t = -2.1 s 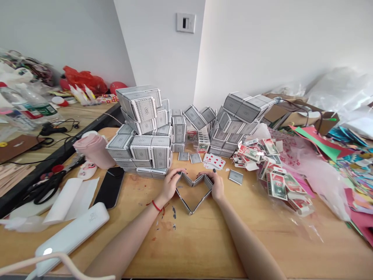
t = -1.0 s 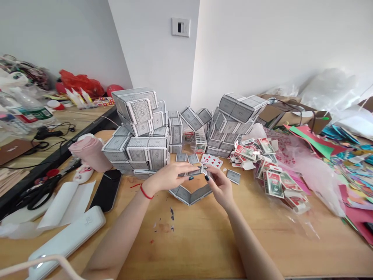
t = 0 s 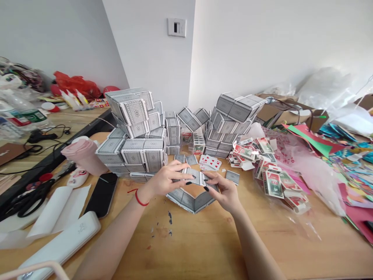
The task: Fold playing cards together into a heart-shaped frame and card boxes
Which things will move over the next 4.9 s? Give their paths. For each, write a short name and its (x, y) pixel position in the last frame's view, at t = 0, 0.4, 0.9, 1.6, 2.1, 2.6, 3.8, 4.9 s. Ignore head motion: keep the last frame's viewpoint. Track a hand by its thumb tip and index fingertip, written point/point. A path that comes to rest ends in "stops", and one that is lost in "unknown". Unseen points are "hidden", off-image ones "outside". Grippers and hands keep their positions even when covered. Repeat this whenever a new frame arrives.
heart-shaped playing card frame: (193, 191) (193, 192) (191, 201) (190, 203) (194, 196) (193, 195) (194, 213) (194, 213)
folded grey-backed card: (232, 177) (232, 177) (232, 177) (232, 177) (232, 177) (232, 177) (200, 173) (188, 164)
left hand: (186, 182)/(194, 179) (188, 183)/(195, 180) (192, 176)/(199, 180) (173, 190)/(177, 181) (175, 171)/(189, 180) (174, 173)/(184, 178) (198, 175)/(195, 176) (185, 167)/(184, 161)
right hand: (206, 189)/(207, 187) (206, 188)/(206, 185) (209, 180)/(201, 180) (203, 183)/(195, 180) (213, 176)/(202, 178) (215, 174)/(206, 175) (208, 168)/(205, 166) (207, 174)/(211, 164)

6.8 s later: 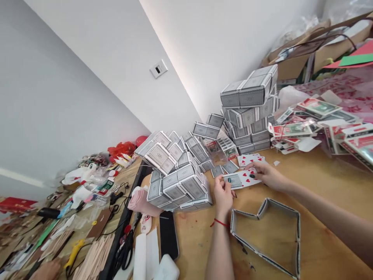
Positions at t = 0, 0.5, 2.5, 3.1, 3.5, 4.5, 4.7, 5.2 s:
red hearts playing card: (249, 178) (247, 178) (250, 187) (250, 187) (250, 187) (250, 187) (250, 187) (250, 179)
right hand: (252, 176)/(247, 170) (251, 177)/(243, 168) (313, 198)/(284, 187) (313, 186)/(281, 182) (212, 135)/(200, 133) (200, 150)/(188, 154) (225, 155)/(219, 157) (254, 184)/(250, 174)

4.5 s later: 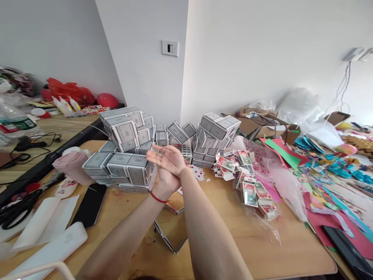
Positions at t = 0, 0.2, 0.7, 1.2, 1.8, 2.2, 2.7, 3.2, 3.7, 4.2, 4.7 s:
folded grey-backed card: hidden hidden (176, 181) (175, 183) (169, 179) (166, 175) (165, 177) (168, 179) (167, 178) (167, 177) (168, 181)
red hearts playing card: (184, 190) (184, 190) (186, 185) (183, 184) (177, 178) (175, 175) (173, 175) (177, 177) (176, 175) (176, 176) (178, 181)
folded grey-backed card: (177, 169) (177, 169) (177, 169) (177, 169) (177, 169) (180, 172) (184, 176) (188, 180) (188, 179) (187, 179) (186, 182)
left hand: (173, 155)/(181, 159) (181, 173)/(185, 175) (176, 189)/(175, 174) (177, 182)/(177, 181) (172, 178)/(169, 174) (170, 181)/(165, 170) (169, 179)/(164, 173) (172, 181)/(170, 173) (171, 180)/(168, 173) (171, 180)/(169, 173) (172, 183)/(171, 176)
right hand: (164, 148)/(153, 146) (180, 161)/(175, 160) (187, 189)/(189, 181) (186, 183)/(187, 188) (187, 176)/(186, 176) (181, 178)/(181, 167) (184, 178)/(188, 171) (188, 181)/(193, 174) (188, 180)/(193, 174) (187, 180)/(192, 175) (186, 182)/(187, 175)

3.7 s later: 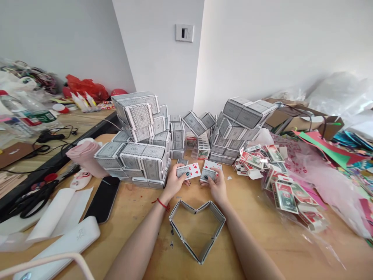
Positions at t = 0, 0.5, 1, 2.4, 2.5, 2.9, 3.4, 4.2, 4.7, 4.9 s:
folded grey-backed card: (183, 173) (183, 172) (185, 176) (186, 178) (186, 178) (187, 182) (185, 177) stops
red hearts playing card: (194, 170) (194, 171) (196, 177) (194, 175) (194, 175) (196, 180) (192, 173) stops
folded grey-backed card: (208, 175) (207, 175) (206, 178) (203, 171) (203, 171) (203, 179) (197, 169) stops
red hearts playing card: (213, 166) (213, 166) (213, 166) (213, 166) (213, 170) (210, 170) (213, 173) (218, 175) stops
left hand: (188, 175)/(184, 167) (187, 175)/(185, 167) (189, 179)/(187, 171) (191, 176)/(185, 172) (190, 176)/(185, 172) (189, 175)/(190, 172) (182, 170)/(186, 167) stops
right hand: (207, 176)/(212, 170) (206, 177)/(211, 171) (205, 179)/(206, 171) (213, 177)/(216, 169) (213, 177)/(216, 169) (212, 177)/(217, 170) (213, 179)/(222, 174) (223, 177)/(226, 180) (224, 174)/(224, 178) (225, 174)/(224, 177)

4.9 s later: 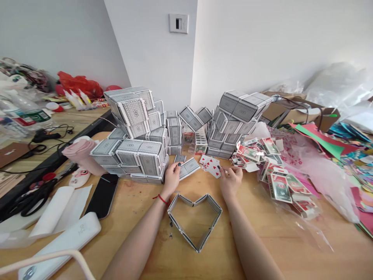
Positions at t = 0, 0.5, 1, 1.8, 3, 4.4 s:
folded grey-backed card: (195, 165) (195, 164) (194, 164) (193, 161) stops
red hearts playing card: (214, 169) (216, 167) (212, 167) (204, 175) (196, 185) (198, 181)
left hand: (179, 166)/(183, 163) (180, 168)/(184, 163) (180, 167)/(183, 163) (178, 166)/(182, 161) (181, 166)/(183, 160) (188, 170)/(183, 165)
right hand: (222, 168)/(221, 170) (226, 167)/(224, 168) (219, 170)/(219, 170) (211, 175)/(211, 175) (203, 181)/(201, 181) (200, 180)/(200, 181)

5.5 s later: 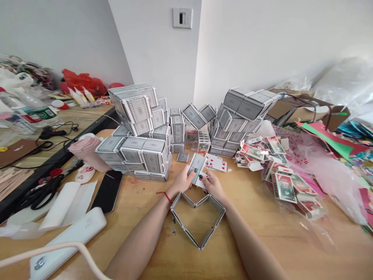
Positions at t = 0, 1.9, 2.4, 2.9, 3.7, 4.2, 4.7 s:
folded grey-backed card: (194, 174) (187, 170) (184, 167) (183, 165) (185, 167) (186, 169) (186, 170)
red hearts playing card: (196, 167) (188, 162) (183, 160) (182, 159) (185, 160) (187, 162) (188, 163)
folded grey-backed card: (199, 159) (189, 155) (183, 152) (181, 151) (185, 153) (189, 154) (190, 155)
red hearts playing card: (202, 180) (197, 172) (194, 167) (193, 164) (195, 168) (196, 172) (196, 174)
folded grey-backed card: (183, 157) hidden (198, 180) (206, 173) (207, 173) (205, 177) (207, 178)
left hand: (196, 171)/(195, 172) (187, 165)/(186, 170) (183, 163)/(182, 168) (184, 162)/(183, 166) (185, 163)/(184, 168) stops
right hand: (202, 175)/(203, 179) (186, 173)/(186, 176) (195, 184)/(195, 176) (202, 177)/(208, 165) (202, 176)/(207, 166) (201, 181)/(203, 167) (202, 184)/(205, 168)

